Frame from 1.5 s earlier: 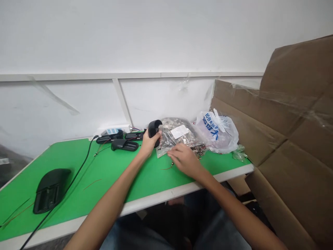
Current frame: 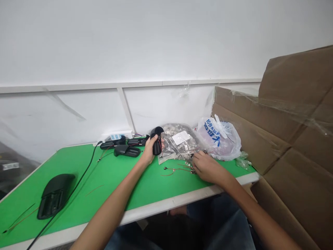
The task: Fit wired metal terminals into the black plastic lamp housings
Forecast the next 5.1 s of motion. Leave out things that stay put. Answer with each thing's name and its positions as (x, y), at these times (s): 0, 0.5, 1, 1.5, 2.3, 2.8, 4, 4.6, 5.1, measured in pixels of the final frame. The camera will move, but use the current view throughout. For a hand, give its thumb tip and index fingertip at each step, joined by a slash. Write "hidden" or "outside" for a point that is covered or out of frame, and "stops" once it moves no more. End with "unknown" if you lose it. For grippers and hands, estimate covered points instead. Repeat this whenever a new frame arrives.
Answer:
metal terminal with red wire: (192, 157) (179, 148) (169, 151) (160, 139) (160, 141) stops
left hand: (158, 135)/(160, 137) (151, 134)/(160, 137) (150, 133)/(161, 139) (152, 136)/(162, 139) (153, 136)/(160, 141) stops
right hand: (194, 163)/(195, 169) (182, 149)/(179, 151) (171, 149)/(168, 151) (159, 138)/(160, 140) (160, 141)/(160, 141) (161, 143)/(158, 139) (160, 141)/(158, 142) (161, 142)/(158, 143) (162, 143)/(158, 145)

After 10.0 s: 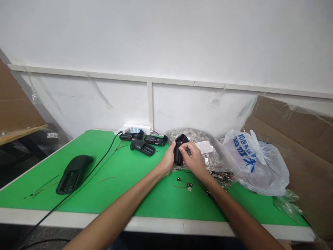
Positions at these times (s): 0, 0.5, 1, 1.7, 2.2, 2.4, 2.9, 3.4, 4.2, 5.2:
left hand: (176, 139)/(185, 147) (189, 160)/(184, 137) (191, 160)/(183, 145) (192, 163)/(184, 148) (191, 162)/(183, 148) (190, 161)/(182, 148) (190, 163)/(183, 151) (190, 164)/(184, 149) (177, 140)/(184, 146) (174, 137)/(186, 156)
right hand: (180, 147)/(181, 150) (184, 145)/(183, 145) (184, 147)/(184, 150) (185, 151)/(184, 152) (186, 150)/(184, 150) (184, 150)/(183, 149) (184, 151)/(182, 151) (185, 152)/(184, 151) (187, 144)/(184, 142) (188, 151)/(183, 148)

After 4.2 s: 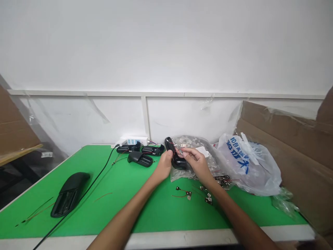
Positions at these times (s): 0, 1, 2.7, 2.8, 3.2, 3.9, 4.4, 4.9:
black plastic lamp housing: (175, 154) (176, 159) (181, 175) (180, 174) (182, 165) (188, 168) (164, 160) (170, 156)
metal terminal with red wire: (177, 150) (177, 153) (176, 168) (174, 167) hidden hidden hidden hidden
left hand: (172, 149)/(181, 155) (170, 146)/(183, 164) unknown
right hand: (183, 152)/(180, 150) (184, 159)/(179, 156) (183, 174)/(174, 161) (182, 174)/(174, 160) (191, 156)/(178, 153) (187, 161)/(175, 146) (190, 159)/(187, 155) (209, 184)/(209, 184)

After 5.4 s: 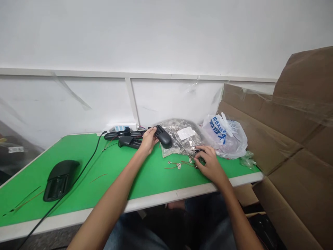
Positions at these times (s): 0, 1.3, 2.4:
metal terminal with red wire: (196, 157) (171, 130) (171, 133)
left hand: (158, 126)/(156, 129) (162, 129)/(162, 128) (152, 130)/(152, 130)
right hand: (196, 158)/(196, 161) (169, 132)/(172, 132) (171, 133)/(169, 134)

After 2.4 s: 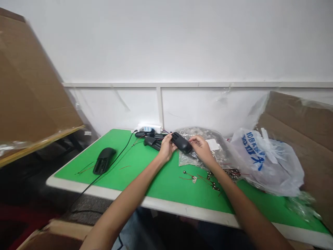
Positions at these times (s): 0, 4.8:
metal terminal with red wire: (191, 141) (232, 188)
left hand: (174, 135)/(174, 134) (138, 160)/(139, 151)
right hand: (192, 142)/(189, 142) (238, 189)/(234, 187)

